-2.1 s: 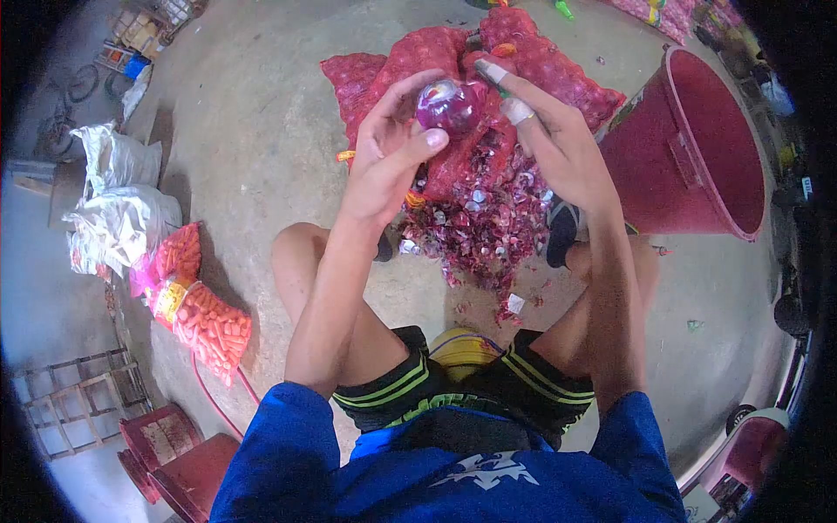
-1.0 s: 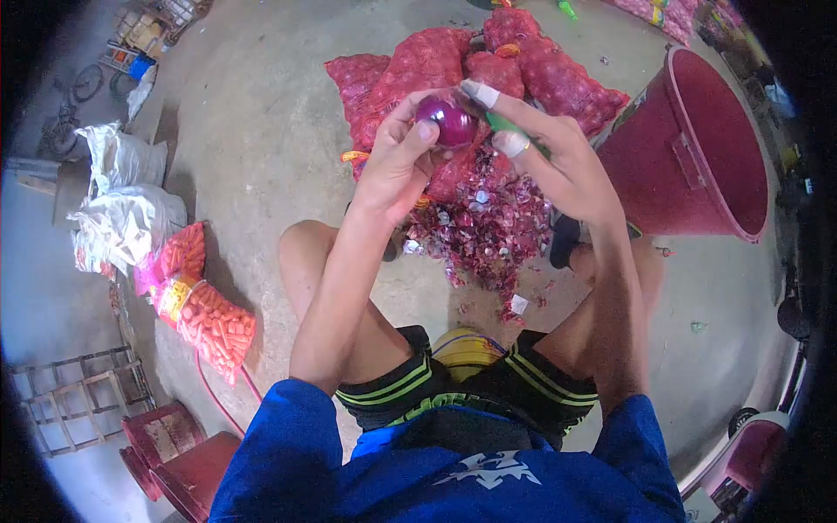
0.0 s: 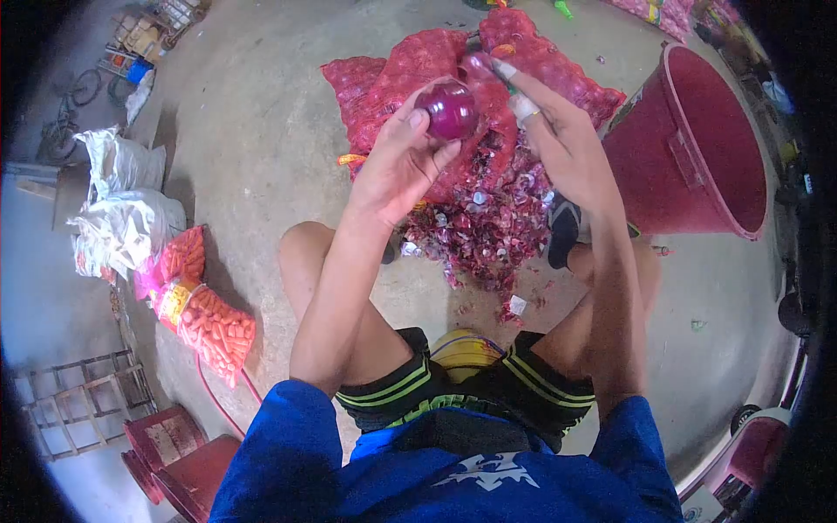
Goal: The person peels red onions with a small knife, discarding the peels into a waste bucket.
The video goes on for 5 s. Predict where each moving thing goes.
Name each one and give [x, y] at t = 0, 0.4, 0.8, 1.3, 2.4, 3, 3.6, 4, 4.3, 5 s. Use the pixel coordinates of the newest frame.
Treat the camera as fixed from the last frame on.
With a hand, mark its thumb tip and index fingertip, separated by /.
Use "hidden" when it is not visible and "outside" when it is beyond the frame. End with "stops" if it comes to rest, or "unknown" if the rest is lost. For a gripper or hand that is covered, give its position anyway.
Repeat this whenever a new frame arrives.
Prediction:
red onion: [447, 111] [443, 102] [445, 103] [438, 100] [436, 107] [413, 91] [432, 99] [439, 114] [427, 101] [420, 107]
small green-handled knife: [513, 93] [491, 125] [492, 113] [494, 112] [481, 113] [481, 123] [485, 114] [517, 80] [509, 116] [457, 130]
left hand: [419, 108]/[446, 85] [460, 129]/[432, 71] [463, 134]/[435, 73] [454, 133]/[425, 70] [457, 138]/[418, 81] [401, 110]/[402, 73] [406, 109]/[427, 81] [410, 121]/[438, 90] [428, 115]/[418, 70] [441, 127]/[402, 87]
right hand: [521, 103]/[506, 67] [502, 137]/[486, 77] [498, 127]/[475, 82] [503, 130]/[489, 77] [487, 125]/[466, 77] [487, 138]/[472, 78] [499, 118]/[483, 59] [519, 91]/[510, 47] [518, 130]/[516, 91] [469, 153]/[466, 85]

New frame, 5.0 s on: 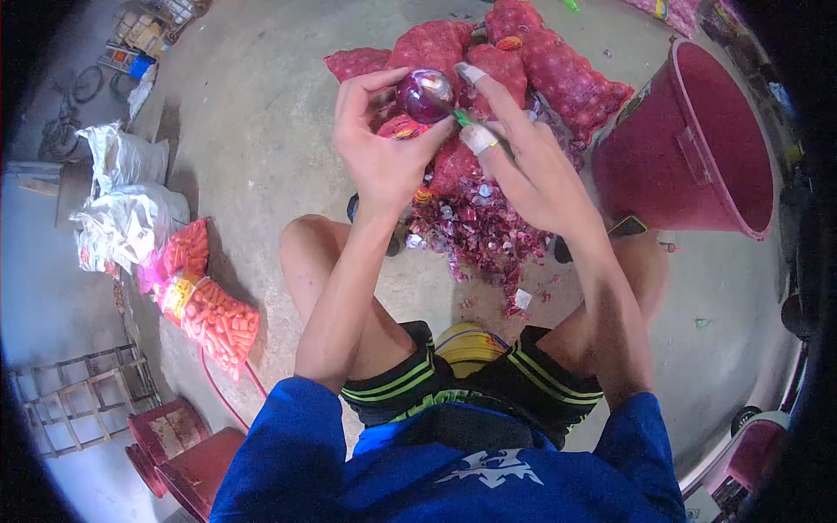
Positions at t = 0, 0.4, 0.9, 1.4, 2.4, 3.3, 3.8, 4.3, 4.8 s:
red onion: [426, 97] [420, 99] [431, 110] [391, 119] [409, 86] [436, 113] [432, 99] [465, 116] [435, 98]
small green-handled knife: [464, 120] [458, 120] [479, 121] [505, 129] [512, 97] [486, 138] [478, 123] [495, 111] [474, 124]
left hand: [448, 118]/[407, 76] [432, 117]/[393, 74] [447, 128]/[413, 81] [351, 100]/[409, 87] [378, 95]/[406, 73] [432, 142]/[429, 76] [451, 136]/[413, 66] [430, 107]/[458, 90] [426, 120]/[416, 71]
right hand: [477, 144]/[474, 75] [470, 145]/[469, 74] [489, 145]/[485, 69] [513, 144]/[498, 80] [518, 113]/[520, 64] [500, 156]/[483, 72] [494, 142]/[483, 71] [498, 128]/[497, 49] [482, 145]/[482, 64]

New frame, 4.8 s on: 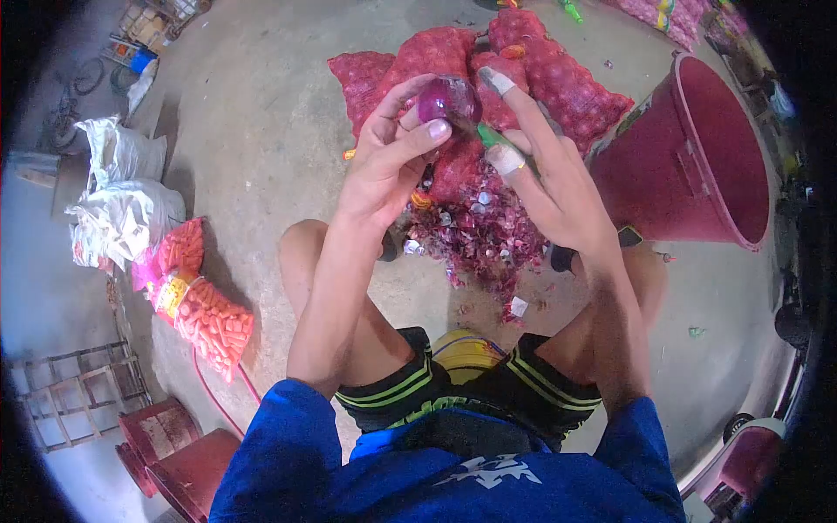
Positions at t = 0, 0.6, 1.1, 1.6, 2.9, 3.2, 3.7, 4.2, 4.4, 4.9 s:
red onion: [449, 106] [442, 104] [433, 95] [440, 99] [715, 214] [758, 170] hidden hidden hidden hidden
small green-handled knife: [488, 135] [481, 128] [480, 121] [526, 90] hidden [599, 160] [628, 168] [621, 166] [617, 166] [616, 149]
left hand: [440, 128]/[430, 78] [455, 137]/[420, 78] [452, 125]/[409, 74] [444, 120]/[419, 80] [710, 246]/[739, 204] [712, 115]/[714, 92] [485, 178]/[493, 163] [484, 179]/[486, 178] [480, 184]/[483, 182] [522, 132]/[515, 101]
right hand: [495, 156]/[498, 76] [487, 149]/[497, 77] [493, 146]/[489, 74] [529, 108]/[531, 60] [544, 150]/[555, 104] [594, 163]/[600, 149] [631, 187]/[634, 150] [629, 196]/[624, 147] [626, 192]/[621, 148] [614, 166]/[617, 136]

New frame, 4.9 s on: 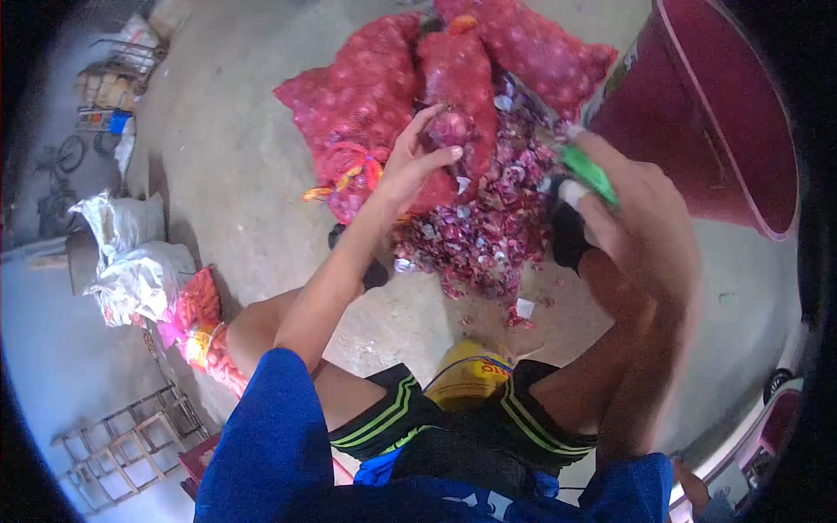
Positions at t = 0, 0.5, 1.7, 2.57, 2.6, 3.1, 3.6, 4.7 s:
red onion: [450, 129] [333, 212] [290, 235] [326, 174] [330, 171] [323, 185] [281, 173] [299, 219]
small green-handled knife: [581, 165] [381, 236] [363, 238] [400, 212] [402, 207] [383, 218] [500, 148] [447, 132]
left hand: [461, 148]/[448, 106] [348, 229]/[343, 167] [326, 272]/[260, 197] [321, 216]/[270, 154] [337, 219]/[259, 159] [371, 207]/[309, 144] [306, 205]/[258, 135] [317, 267]/[281, 167]
right hand: [578, 194]/[581, 141] [402, 262]/[370, 155] [382, 256]/[321, 187] [399, 190]/[357, 136] [403, 185]/[364, 131] [381, 195]/[341, 152] [512, 111]/[458, 55] [447, 155]/[444, 83]

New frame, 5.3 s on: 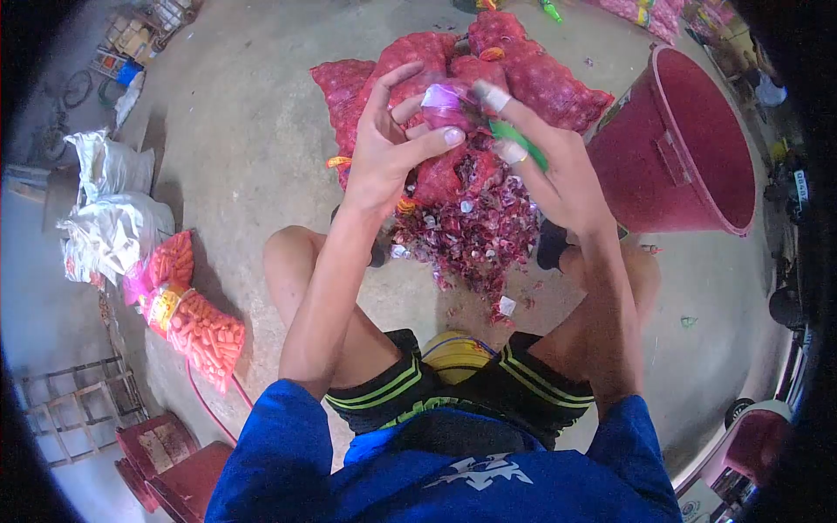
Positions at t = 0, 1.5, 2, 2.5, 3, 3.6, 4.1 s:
small green-handled knife: [506, 133] [488, 124] [497, 97] [508, 106] [474, 112] hidden hidden
left hand: [459, 136]/[421, 67] [465, 138]/[439, 77] [462, 134]/[454, 91] [452, 124]/[439, 86] [456, 130]/[440, 88] [449, 114]/[444, 83] [453, 121]/[439, 81]
right hand: [505, 145]/[487, 88] [498, 129]/[477, 83] [507, 109]/[484, 77] [516, 114]/[511, 71] [482, 131]/[463, 93] [495, 98]/[477, 68] [533, 77]/[527, 50]

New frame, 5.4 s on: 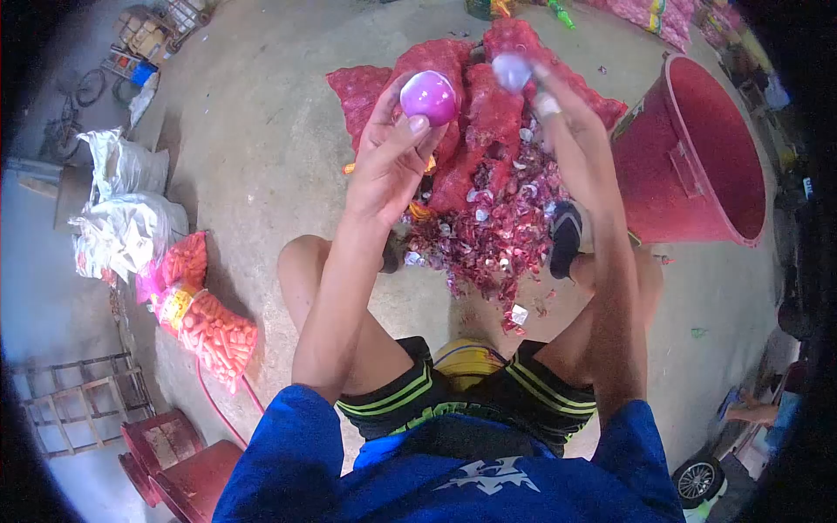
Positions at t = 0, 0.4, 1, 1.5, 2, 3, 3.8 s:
red onion: [429, 99] [455, 117] [622, 95] hidden hidden hidden hidden
small green-handled knife: hidden [503, 134] [512, 177] [617, 173] [624, 184] [498, 139] [501, 127]
left hand: [424, 120]/[412, 76] [469, 153]/[436, 88] [625, 142]/[600, 20] [541, 106]/[536, 90] [483, 179]/[485, 172] [469, 153]/[436, 84] [463, 138]/[433, 76]
right hand: [544, 99]/[540, 65] [508, 150]/[489, 93] [517, 183]/[517, 173] [613, 173]/[613, 169] [628, 193]/[623, 167] [506, 157]/[507, 82] [501, 141]/[493, 78]

